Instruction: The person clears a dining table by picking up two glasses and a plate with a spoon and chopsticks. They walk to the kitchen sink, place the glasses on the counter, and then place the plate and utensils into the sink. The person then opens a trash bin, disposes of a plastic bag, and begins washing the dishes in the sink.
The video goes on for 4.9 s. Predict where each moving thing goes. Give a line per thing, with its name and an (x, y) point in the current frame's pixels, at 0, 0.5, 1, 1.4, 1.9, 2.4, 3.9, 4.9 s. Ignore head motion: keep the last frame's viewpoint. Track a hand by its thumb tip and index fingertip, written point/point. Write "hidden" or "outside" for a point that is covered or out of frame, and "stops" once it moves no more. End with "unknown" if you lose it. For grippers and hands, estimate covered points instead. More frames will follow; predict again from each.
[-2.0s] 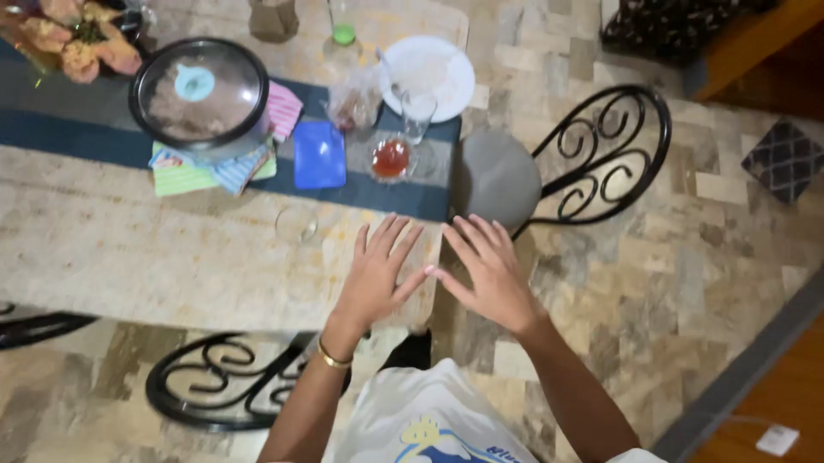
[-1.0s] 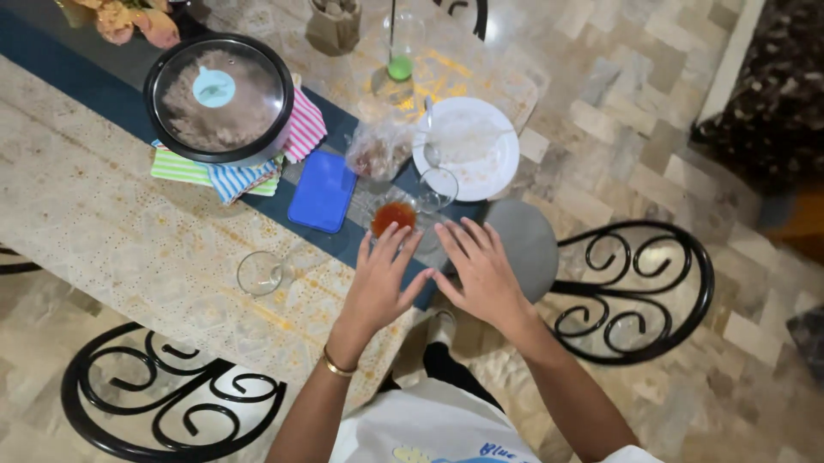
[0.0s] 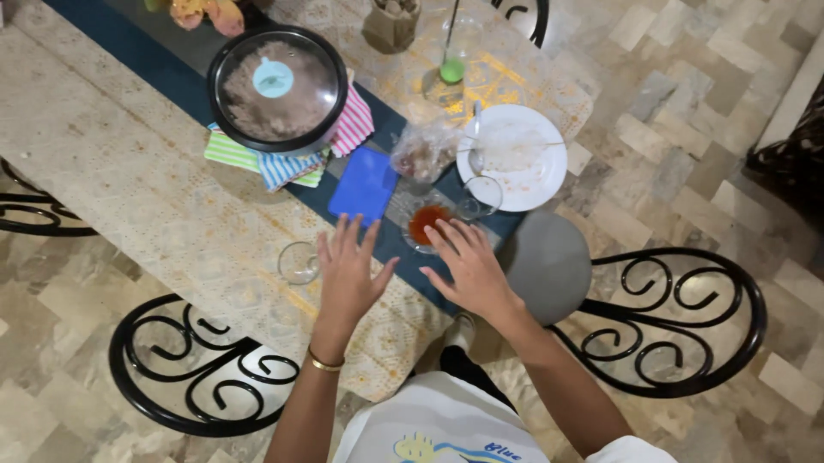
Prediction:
clear drinking glass: (300, 262) (307, 260) (402, 261) (510, 282) (566, 304) (555, 300) (555, 301) (447, 276)
left hand: (399, 262)/(378, 222) (326, 272)/(314, 238) (411, 285)/(416, 241) (509, 310)/(524, 267) (554, 329)/(577, 288) (551, 324)/(569, 281) (540, 325)/(570, 275) (451, 299)/(446, 229)
right hand: (424, 268)/(425, 226) (393, 275)/(395, 235) (440, 282)/(451, 242) (520, 307)/(550, 270) (562, 326)/(596, 295) (557, 318)/(589, 289) (557, 323)/(585, 292) (490, 282)/(494, 245)

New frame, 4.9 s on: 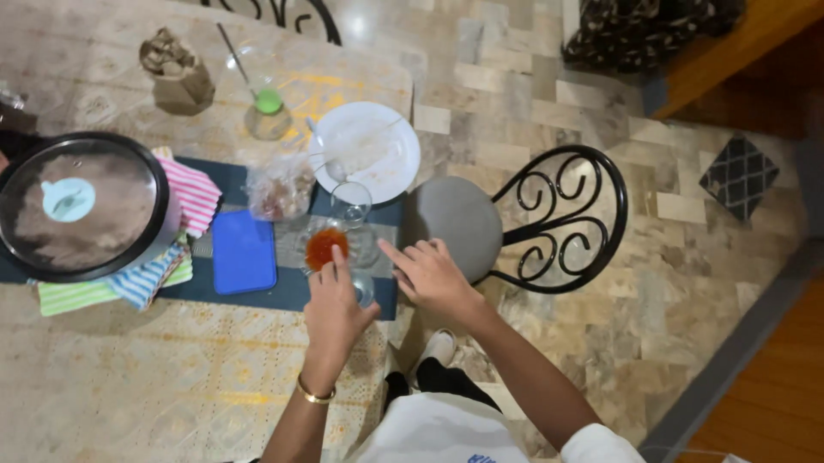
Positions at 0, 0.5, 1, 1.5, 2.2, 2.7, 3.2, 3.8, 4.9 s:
clear drinking glass: (357, 291) (339, 286) (340, 263) (340, 258) (389, 265) (450, 295) (475, 355) (455, 462) outside
clear drinking glass: (350, 205) (350, 205) (350, 205) (349, 205) (426, 241) (493, 281) (524, 350) (503, 447) outside
left hand: (375, 307)/(336, 248) (357, 300)/(319, 247) (356, 281)/(324, 225) (354, 276)/(326, 218) (396, 286)/(389, 222) (452, 316)/(459, 251) (478, 378)/(484, 312) outside/(472, 412) outside
right hand: (398, 274)/(381, 240) (369, 262)/(357, 234) (353, 240)/(360, 181) (344, 228)/(356, 179) (415, 265)/(438, 216) (477, 298)/(512, 257) (502, 366)/(539, 326) outside/(517, 420) outside

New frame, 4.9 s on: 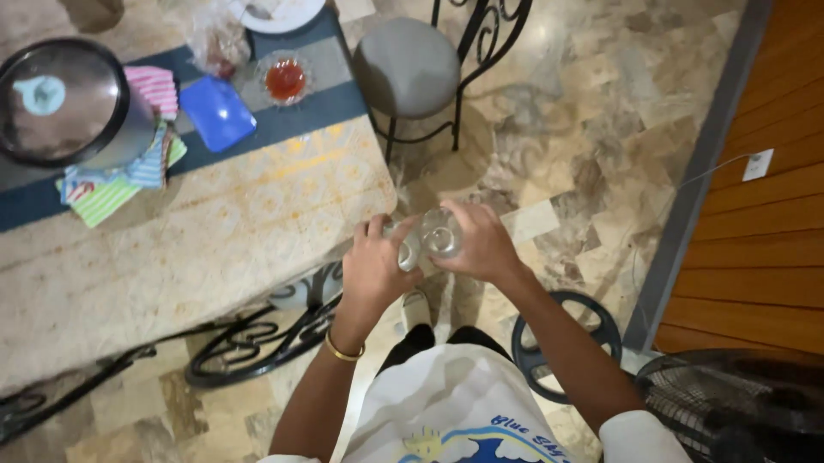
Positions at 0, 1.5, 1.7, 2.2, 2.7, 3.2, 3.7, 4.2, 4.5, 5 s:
clear drinking glass: (403, 248) outside outside outside outside outside outside outside outside hidden
clear drinking glass: (440, 234) outside outside outside outside outside outside outside outside outside
left hand: (417, 273)/(415, 223) outside outside outside outside outside outside outside outside unknown
right hand: (431, 262)/(442, 202) outside outside outside outside outside outside outside outside outside

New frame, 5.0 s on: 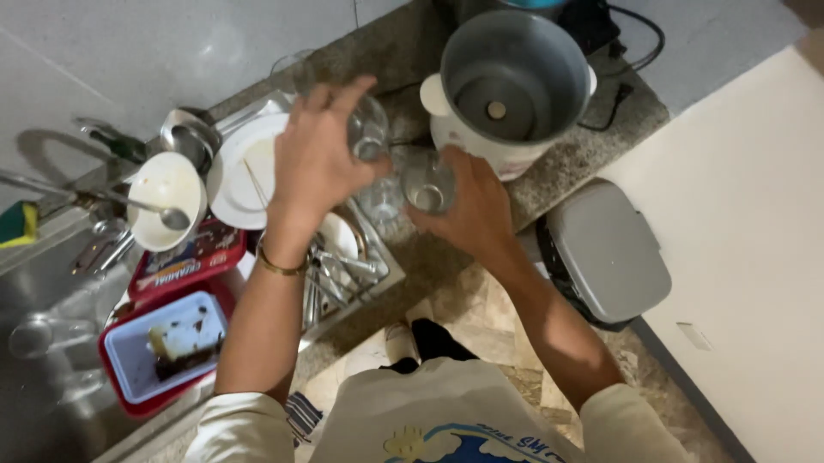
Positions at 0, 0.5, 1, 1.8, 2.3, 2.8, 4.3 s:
clear drinking glass: (367, 131) (317, 77) (332, 101) (345, 112) (330, 112) (350, 133) hidden
clear drinking glass: (427, 184) (364, 78) (350, 83) (357, 67) (357, 67) hidden hidden
left hand: (382, 168)/(368, 76) (333, 115)/(322, 55) (349, 131)/(326, 78) (352, 141)/(335, 97) (354, 130)/(334, 92) (446, 251)/(441, 193) outside
right hand: (410, 206)/(446, 150) (352, 110)/(373, 52) (357, 114)/(349, 61) (374, 100)/(359, 66) (366, 156)/(363, 123) (422, 261)/(436, 210) outside

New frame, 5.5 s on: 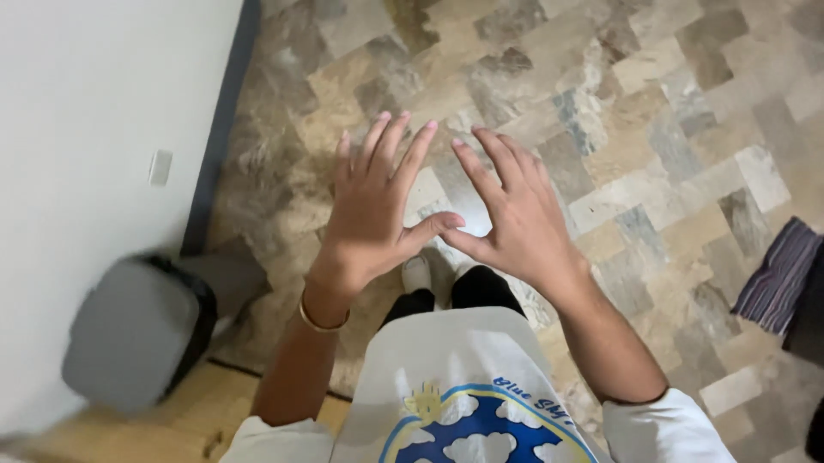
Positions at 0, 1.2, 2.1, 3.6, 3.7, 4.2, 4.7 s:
left hand: (466, 221)/(431, 126) outside outside outside outside outside outside
right hand: (440, 225)/(459, 139) outside outside outside outside outside outside

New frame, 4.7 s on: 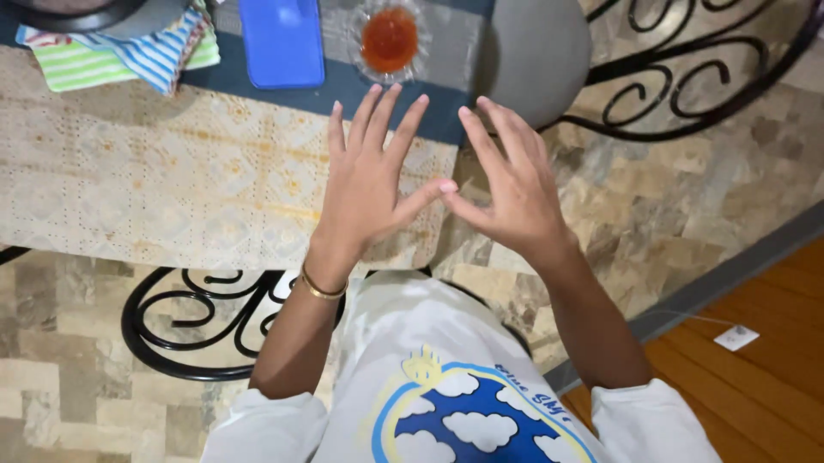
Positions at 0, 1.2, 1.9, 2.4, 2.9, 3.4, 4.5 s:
white plate with spoon, wooden sticks and plastic wrap: hidden outside outside outside outside outside (306, 98)
left hand: (456, 183)/(424, 98) outside outside outside outside outside (341, 188)/(294, 181)
right hand: (445, 185)/(463, 113) outside outside outside outside outside (396, 58)/(385, 48)

